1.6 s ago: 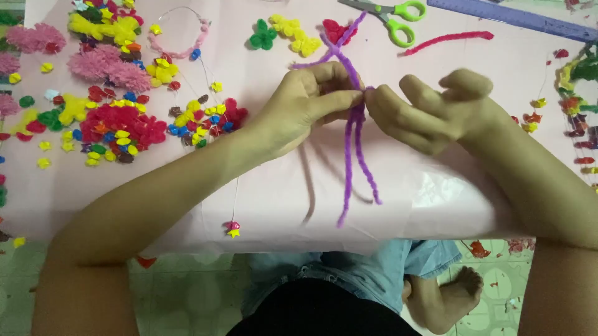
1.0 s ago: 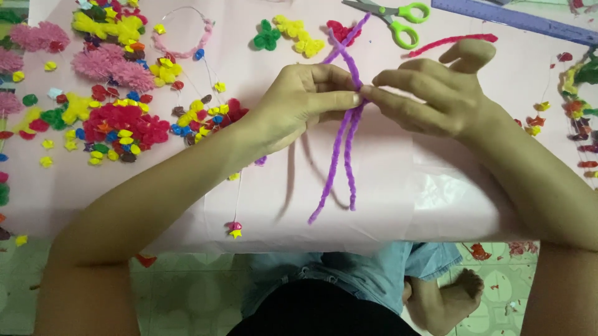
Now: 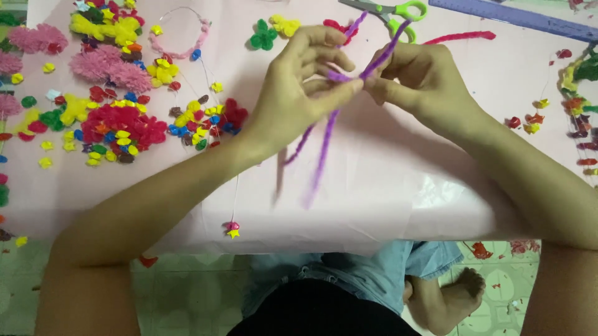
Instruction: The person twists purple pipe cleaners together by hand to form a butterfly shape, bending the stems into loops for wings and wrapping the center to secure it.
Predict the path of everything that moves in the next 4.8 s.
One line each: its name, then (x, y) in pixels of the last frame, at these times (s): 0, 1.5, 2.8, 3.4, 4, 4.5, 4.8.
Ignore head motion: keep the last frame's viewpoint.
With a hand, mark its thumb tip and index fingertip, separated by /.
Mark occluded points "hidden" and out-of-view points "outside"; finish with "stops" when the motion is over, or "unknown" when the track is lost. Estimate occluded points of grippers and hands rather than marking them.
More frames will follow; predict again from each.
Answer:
purple pipe cleaner butterfly with long stems: (355, 82) (342, 60) (332, 52) (339, 57) (343, 62) (344, 84) (352, 92)
left hand: (360, 88)/(343, 46) (347, 66)/(351, 68) (328, 51)/(337, 65) (338, 65)/(347, 67) (343, 65)/(351, 71) (347, 79)/(336, 97) (350, 95)/(333, 105)
right hand: (364, 83)/(359, 82) (348, 51)/(366, 57) (377, 32)/(379, 46) (352, 62)/(347, 55) (361, 45)/(350, 42) (350, 77)/(362, 81) (358, 96)/(356, 104)

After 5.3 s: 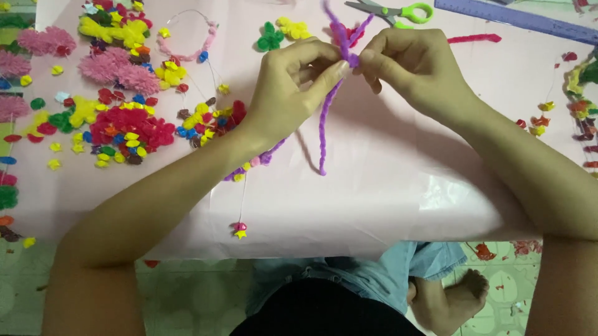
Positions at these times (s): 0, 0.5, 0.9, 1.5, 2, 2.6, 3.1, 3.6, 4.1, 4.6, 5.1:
purple pipe cleaner butterfly with long stems: (349, 62) (348, 62) (353, 73) (345, 55) (341, 57) (351, 55) (350, 51) (350, 53) (350, 51) (346, 61) (345, 56)
left hand: (346, 67)/(350, 65) (347, 62)/(349, 60) (355, 75)/(356, 79) (336, 58)/(351, 49) (333, 58)/(350, 53) (341, 60)/(343, 53) (342, 57)/(342, 43) (345, 57)/(339, 46) (340, 47)/(344, 32) (350, 73)/(355, 59) (346, 70)/(352, 52)
right hand: (362, 54)/(362, 74) (356, 57)/(353, 80) (362, 52)/(373, 55) (346, 66)/(350, 60) (344, 73)/(343, 64) (350, 60)/(360, 55) (349, 60)/(355, 49) (351, 62)/(352, 78) (358, 65)/(353, 61) (346, 72)/(355, 61) (358, 50)/(357, 61)

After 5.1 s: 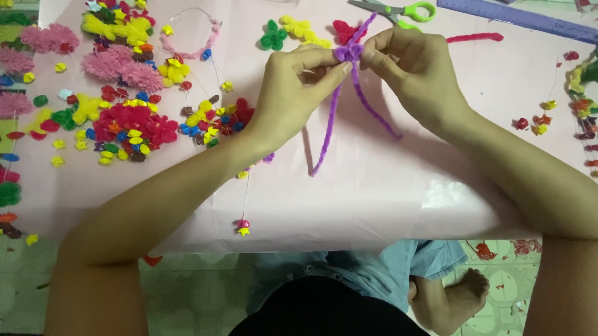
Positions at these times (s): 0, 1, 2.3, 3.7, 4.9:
purple pipe cleaner butterfly with long stems: (349, 56) (349, 54) (358, 79) (352, 46) (356, 54)
left hand: (350, 70)/(356, 52) (350, 69)/(352, 55) (353, 80)/(361, 84) (350, 56)/(349, 59) (348, 63)/(353, 48)
right hand: (362, 50)/(361, 61) (359, 48)/(362, 51) (365, 69)/(359, 67) (376, 38)/(370, 53) (359, 65)/(357, 77)

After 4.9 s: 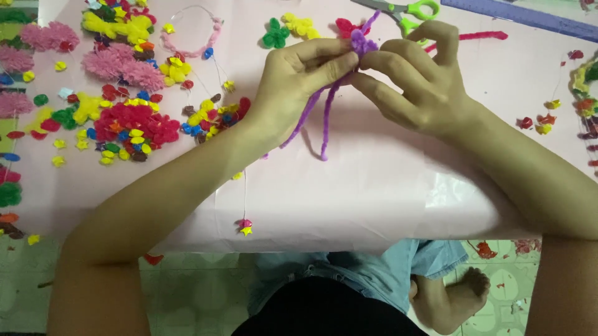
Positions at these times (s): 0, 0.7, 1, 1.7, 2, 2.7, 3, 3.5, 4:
purple pipe cleaner butterfly with long stems: (359, 52) (352, 58) (360, 80) (359, 75) (359, 76) (358, 76) (353, 66) (352, 66) (364, 77)
left hand: (351, 62)/(356, 47) (350, 63)/(358, 68) (358, 85)/(375, 82) (362, 79)/(374, 80) (359, 79)/(372, 83) (358, 83)/(363, 84) (347, 66)/(358, 58) (347, 69)/(360, 71) (363, 79)/(371, 83)
right hand: (362, 63)/(360, 76) (371, 60)/(361, 77) (365, 55)/(372, 59) (367, 54)/(371, 56) (359, 51)/(369, 55) (353, 74)/(368, 62) (341, 75)/(360, 77) (346, 78)/(366, 83) (378, 43)/(372, 60)

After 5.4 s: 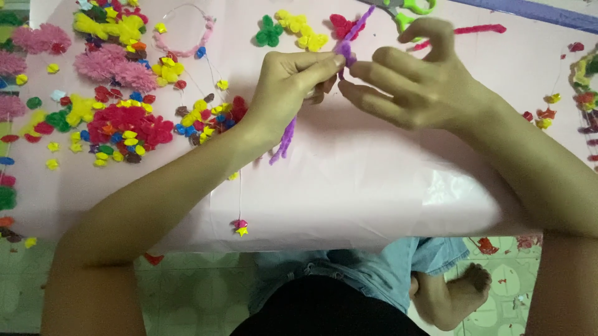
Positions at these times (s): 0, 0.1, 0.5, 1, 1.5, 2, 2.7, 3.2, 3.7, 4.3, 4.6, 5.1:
purple pipe cleaner butterfly with long stems: (345, 58) (345, 59) (354, 70) (355, 70) (347, 64) (352, 70) (355, 96) (351, 52) (347, 50) (336, 43) (337, 61) (350, 52)
left hand: (341, 58)/(333, 92) (341, 59)/(327, 95) (348, 70)/(358, 79) (356, 74)/(362, 77) (346, 67)/(348, 83) (355, 74)/(357, 73) (361, 98)/(363, 105) (346, 59)/(354, 68) (339, 49)/(360, 50) (338, 47)/(337, 35) (336, 64)/(346, 47) (348, 61)/(361, 38)
right hand: (351, 71)/(350, 84) (353, 72)/(347, 85) (354, 50)/(359, 54) (360, 53)/(360, 55) (355, 49)/(358, 52) (355, 61)/(359, 65) (364, 87)/(365, 93) (383, 16)/(366, 47) (358, 46)/(362, 48) (345, 74)/(346, 63) (359, 31)/(368, 43) (366, 34)/(364, 33)

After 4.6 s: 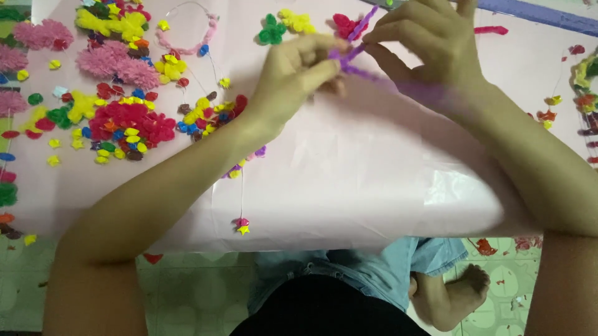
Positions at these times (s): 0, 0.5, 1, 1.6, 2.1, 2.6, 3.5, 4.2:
purple pipe cleaner butterfly with long stems: (341, 62) (354, 53) (355, 57) (353, 48) (352, 65) (349, 50) (353, 60) (345, 39)
left hand: (340, 65)/(350, 48) (353, 62)/(366, 39) (356, 67)/(357, 40) (349, 57)/(347, 37) (354, 66)/(366, 53) (353, 53)/(348, 41) (357, 70)/(354, 74) (342, 45)/(344, 52)
right hand: (364, 32)/(372, 44) (370, 35)/(368, 34) (361, 54)/(352, 47) (373, 48)/(359, 42) (381, 24)/(388, 35) (362, 56)/(356, 46) (358, 55)/(361, 51) (355, 57)/(355, 47)

